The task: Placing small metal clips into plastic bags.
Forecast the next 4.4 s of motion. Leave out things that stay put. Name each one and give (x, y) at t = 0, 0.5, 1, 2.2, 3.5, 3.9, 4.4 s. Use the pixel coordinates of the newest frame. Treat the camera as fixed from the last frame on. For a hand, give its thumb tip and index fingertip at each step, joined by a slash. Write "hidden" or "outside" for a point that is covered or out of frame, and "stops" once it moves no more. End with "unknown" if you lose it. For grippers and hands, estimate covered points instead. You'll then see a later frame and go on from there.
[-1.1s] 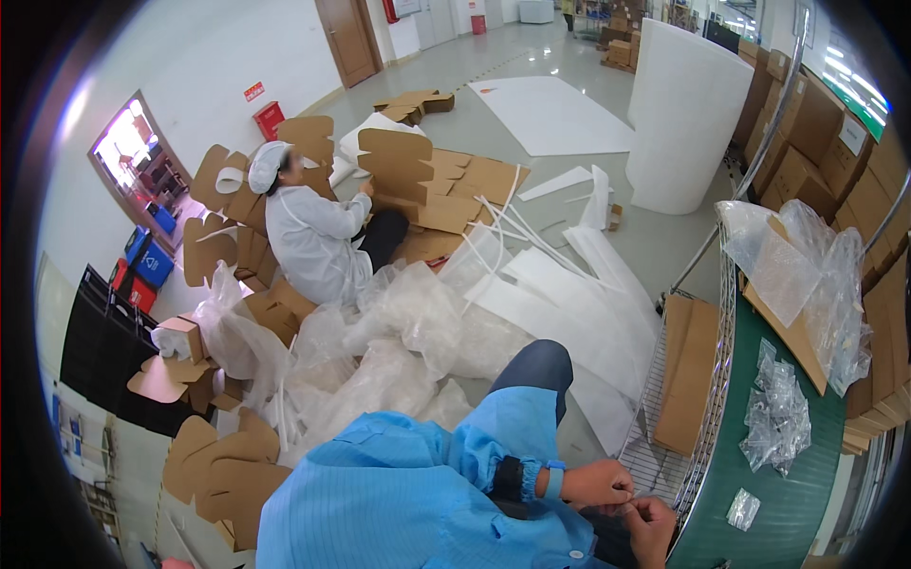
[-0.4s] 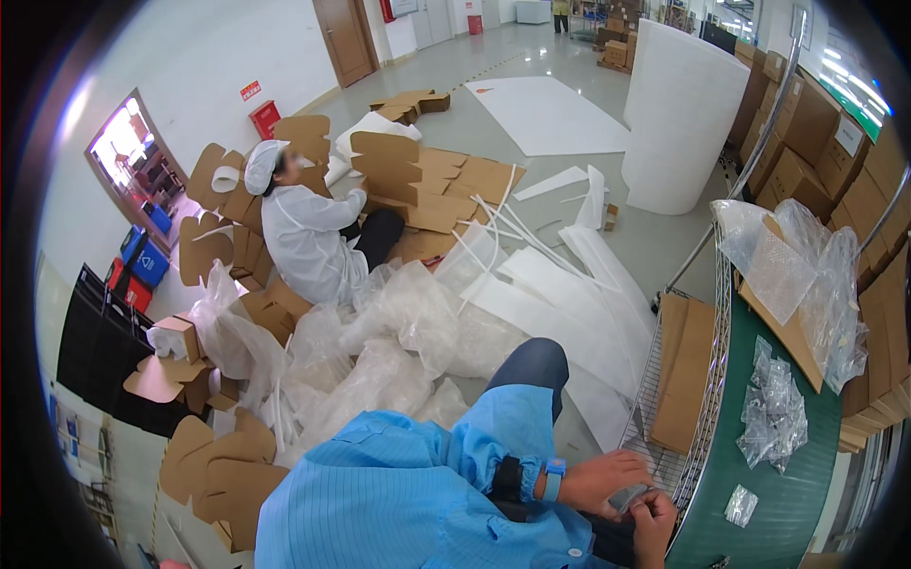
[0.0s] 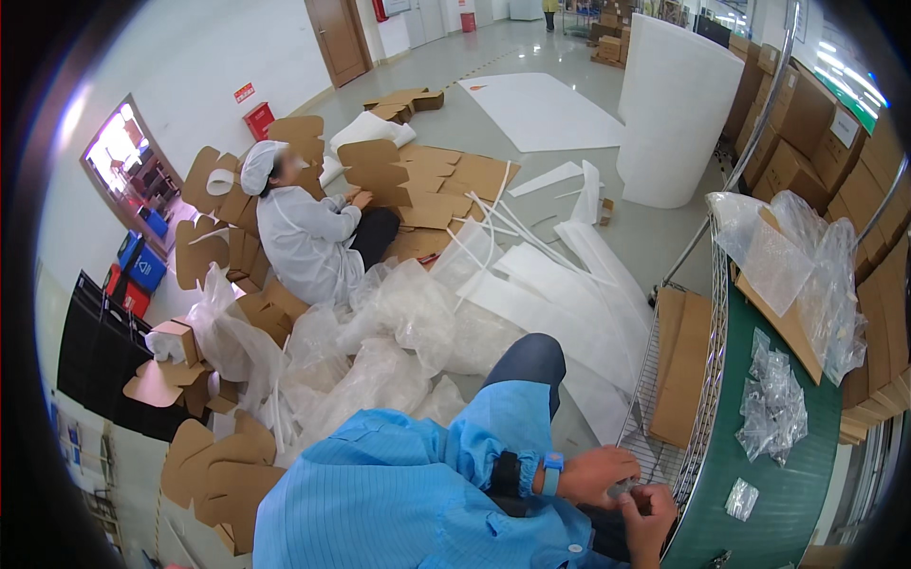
small clear plastic bag: (622, 489) (628, 497) (606, 485) (604, 488) (603, 510) (612, 520) (614, 508)
small metal clip: hidden hidden (732, 552) (728, 552) (630, 515) hidden hidden
left hand: (615, 504)/(634, 478) (614, 506)/(636, 482) (607, 502)/(620, 481) (607, 505)/(618, 484) (599, 539)/(623, 518) (603, 540)/(628, 522) (608, 531)/(627, 511)
right hand: (630, 495)/(639, 496) (623, 503)/(629, 490) (702, 552)/(707, 551) (723, 554)/(727, 560) (624, 547)/(629, 526) (612, 550)/(618, 533) (615, 521)/(613, 520)

